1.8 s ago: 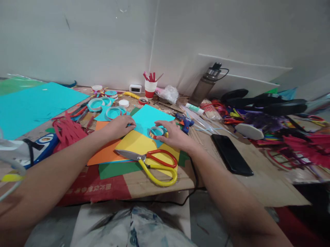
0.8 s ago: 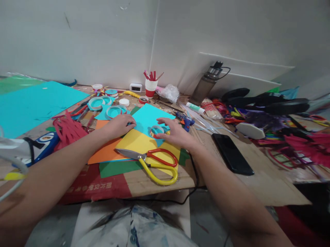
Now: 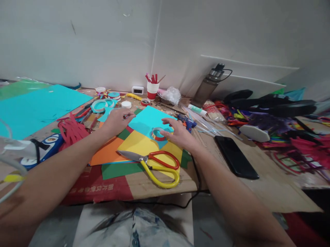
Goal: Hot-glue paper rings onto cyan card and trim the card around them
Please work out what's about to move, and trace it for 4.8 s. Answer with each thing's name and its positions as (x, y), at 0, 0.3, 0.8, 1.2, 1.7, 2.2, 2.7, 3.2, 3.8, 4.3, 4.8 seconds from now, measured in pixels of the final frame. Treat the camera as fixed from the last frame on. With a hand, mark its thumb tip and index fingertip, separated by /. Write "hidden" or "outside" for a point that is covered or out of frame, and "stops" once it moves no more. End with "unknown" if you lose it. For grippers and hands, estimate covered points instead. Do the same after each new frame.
red and cyan paper ring: (146, 103) (146, 103) (146, 103) (146, 103) (143, 105) (146, 120) (142, 127) (144, 127) stops
left hand: (135, 115)/(135, 118) (134, 117)/(136, 118) (138, 129)/(138, 132) (138, 130)/(139, 133) (138, 131)/(138, 134) (135, 130)/(136, 134) (133, 124)/(134, 125) (131, 115)/(132, 118) (136, 123)/(139, 120) (131, 112)/(133, 112) (136, 118)/(138, 118)
right hand: (160, 132)/(160, 121) (168, 122)/(168, 118) (166, 120)/(166, 118) (148, 103)/(146, 104) (139, 107)/(141, 105) (148, 124)/(145, 126) (145, 132)/(144, 134) (159, 117)/(157, 119) (159, 127)/(159, 124) (163, 124)/(163, 122) (163, 125)/(162, 122)

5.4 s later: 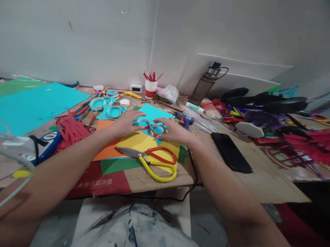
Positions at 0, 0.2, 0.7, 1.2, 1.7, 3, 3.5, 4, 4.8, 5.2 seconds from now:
red and cyan paper ring: (157, 129) (157, 129) (157, 128) (156, 130) (157, 130) (157, 130) (157, 130) (157, 130) (144, 114) (146, 114)
red and cyan paper ring: (142, 123) (142, 123) (142, 123) (142, 123) (140, 123) (148, 124) (149, 125) (146, 123) stops
blue hot glue gun: (185, 120) (185, 120) (185, 120) (185, 120) (185, 120) (186, 115) (194, 109) (191, 105) stops
left hand: (144, 127)/(146, 117) (144, 127)/(145, 116) (144, 128)/(145, 117) (143, 128)/(145, 116) (143, 127)/(144, 114) (158, 127)/(154, 123) (160, 133)/(155, 129) (157, 126)/(154, 119) (146, 116)/(141, 109) (150, 127)/(147, 119)
right hand: (157, 137)/(152, 122) (156, 136)/(152, 122) (155, 136)/(153, 120) (160, 130)/(159, 115) (168, 122)/(167, 109) (185, 121)/(187, 120) (187, 114)/(188, 115) (184, 114)/(186, 115) stops

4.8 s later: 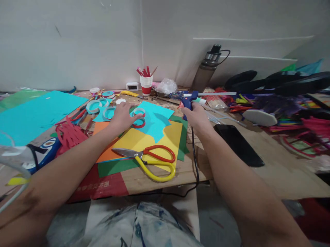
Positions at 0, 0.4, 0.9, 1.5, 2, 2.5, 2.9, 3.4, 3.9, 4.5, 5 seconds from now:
red and cyan paper ring: (139, 123) (142, 123) (154, 129) (155, 128) (155, 129) (155, 129) (155, 129) (155, 128) (142, 120) (124, 123) (124, 123)
left hand: (142, 115)/(137, 107) (146, 125)/(143, 117) (157, 128)/(154, 120) (154, 129)/(151, 123) (154, 126)/(152, 123) (155, 130)/(153, 125) (142, 114)/(139, 104) (153, 130)/(153, 135) (140, 119)/(141, 123) (143, 114)/(139, 106) (145, 115)/(142, 107)

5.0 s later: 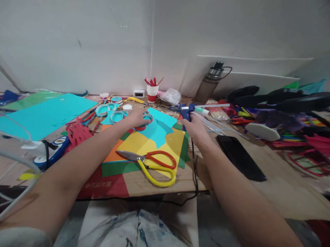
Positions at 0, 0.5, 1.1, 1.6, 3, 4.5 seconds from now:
red and cyan paper ring: (147, 119) (156, 132) stops
left hand: (149, 121)/(148, 113) (158, 137)/(158, 126) (157, 135)/(158, 124) (157, 137)/(158, 125) (158, 137)/(156, 130) (159, 136)/(157, 129)

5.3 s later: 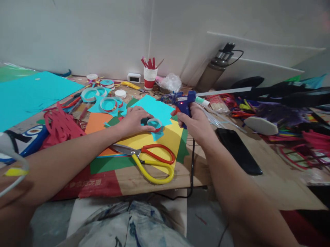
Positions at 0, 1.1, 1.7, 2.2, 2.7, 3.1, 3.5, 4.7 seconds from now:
blue hot glue gun: (184, 102) (180, 114) (176, 118) (173, 120) (172, 122) stops
right hand: (178, 114)/(177, 111) (179, 124)/(177, 123) (176, 126)/(175, 126) (174, 127)/(171, 124) (173, 129)/(170, 123) (172, 128)/(170, 124) (172, 129)/(169, 123) (174, 129)/(172, 127)

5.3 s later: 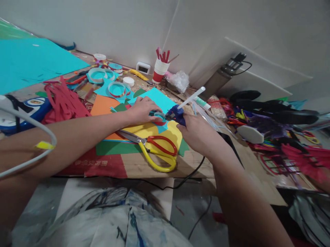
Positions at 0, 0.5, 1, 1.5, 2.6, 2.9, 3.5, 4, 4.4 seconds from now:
left hand: (161, 120)/(161, 115) (162, 119)/(161, 114) (161, 119)/(161, 114) (161, 119)/(161, 114) (160, 119)/(160, 113) (160, 119)/(160, 113) (159, 119)/(159, 112) (160, 119)/(157, 111) (159, 119)/(155, 112)

